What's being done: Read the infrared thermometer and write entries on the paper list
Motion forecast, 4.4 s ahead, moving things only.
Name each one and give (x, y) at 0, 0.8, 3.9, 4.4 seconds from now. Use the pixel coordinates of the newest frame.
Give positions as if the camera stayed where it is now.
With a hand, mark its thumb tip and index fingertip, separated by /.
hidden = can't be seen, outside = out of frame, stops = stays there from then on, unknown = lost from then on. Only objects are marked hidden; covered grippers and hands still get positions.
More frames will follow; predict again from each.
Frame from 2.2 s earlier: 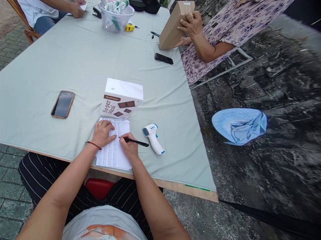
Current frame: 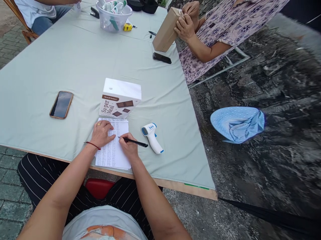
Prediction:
black pen: (134, 141) (135, 142) (127, 140) (127, 140)
white and blue infrared thermometer: (152, 137) (152, 137) (150, 121) (129, 107)
right hand: (121, 138)/(122, 140) (123, 138)/(122, 139) (146, 122)/(143, 124) (125, 108)/(122, 110)

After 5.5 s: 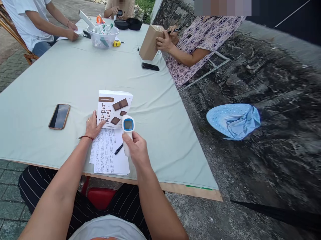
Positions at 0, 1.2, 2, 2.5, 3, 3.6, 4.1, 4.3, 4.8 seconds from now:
black pen: (121, 147) (123, 145) (136, 146) stops
white and blue infrared thermometer: (128, 131) (150, 142) stops
left hand: (104, 121)/(97, 110) (108, 137)/(107, 133) (113, 142)/(110, 133) stops
right hand: (123, 133)/(121, 133) (130, 140)/(124, 137) (121, 144)/(122, 144) stops

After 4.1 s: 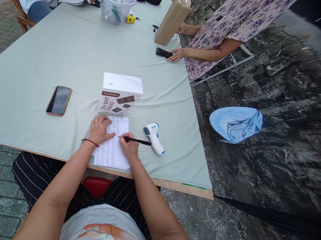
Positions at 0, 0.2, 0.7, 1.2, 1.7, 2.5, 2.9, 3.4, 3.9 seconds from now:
black pen: (135, 140) (136, 141) (136, 141) (136, 140) (136, 148) (119, 139) stops
white and blue infrared thermometer: (153, 137) (153, 137) (153, 137) (153, 137) (153, 137) (151, 133) (142, 127) (120, 125) (122, 126)
white Super Meal box: (120, 94) (120, 94) (120, 94) (120, 94) (120, 94) (122, 92) (116, 100) stops
left hand: (113, 133)/(111, 124) (113, 133)/(111, 124) (113, 133)/(111, 124) (113, 133)/(111, 124) (112, 132)/(111, 123) (109, 104)/(101, 97) (103, 108)/(102, 107) stops
right hand: (122, 138)/(121, 139) (123, 138)/(122, 138) (122, 138)/(122, 138) (123, 137)/(123, 138) (131, 135)/(128, 132) (142, 137)/(153, 130) (138, 128)/(134, 133) (117, 126)/(114, 127) (116, 127)/(114, 129)

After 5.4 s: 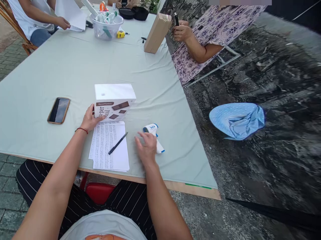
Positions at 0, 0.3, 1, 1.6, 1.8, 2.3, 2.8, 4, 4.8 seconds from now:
black pen: (118, 143) (117, 144) (137, 145) (133, 145) stops
left hand: (106, 118)/(100, 107) (102, 118)/(96, 107) (111, 138)/(105, 126) stops
right hand: (137, 137)/(137, 132) (125, 139)/(119, 135) (122, 141)/(123, 141) stops

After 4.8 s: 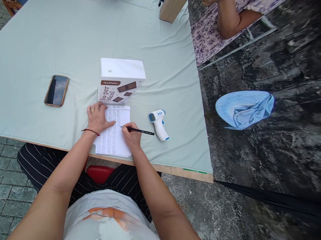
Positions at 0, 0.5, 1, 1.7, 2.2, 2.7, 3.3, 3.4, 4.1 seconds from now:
black pen: (137, 130) (138, 135) (125, 129) stops
white and blue infrared thermometer: (159, 124) (159, 124) (159, 124) (156, 120) (147, 112) (130, 95) (130, 95) (130, 96) (146, 117)
white Super Meal box: (121, 81) (121, 81) (120, 84) (119, 88) stops
right hand: (125, 127)/(124, 129) (133, 123)/(130, 119) (132, 125)/(126, 117) (148, 123)/(160, 116) (143, 117)/(138, 118) (126, 97)/(124, 102) (125, 97)/(124, 101) (125, 97)/(124, 100) (139, 121)/(138, 119)

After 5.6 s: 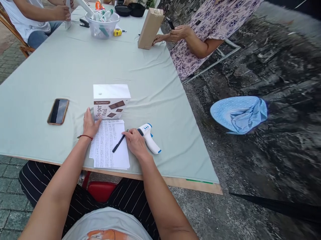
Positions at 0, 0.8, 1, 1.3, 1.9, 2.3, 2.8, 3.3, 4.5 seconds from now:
black pen: (120, 141) (134, 145) (134, 145) (135, 145) (134, 143) stops
right hand: (127, 135)/(122, 134) (122, 141)/(119, 139) (121, 142)/(120, 140) (121, 142)/(121, 140) (121, 141)/(121, 143) stops

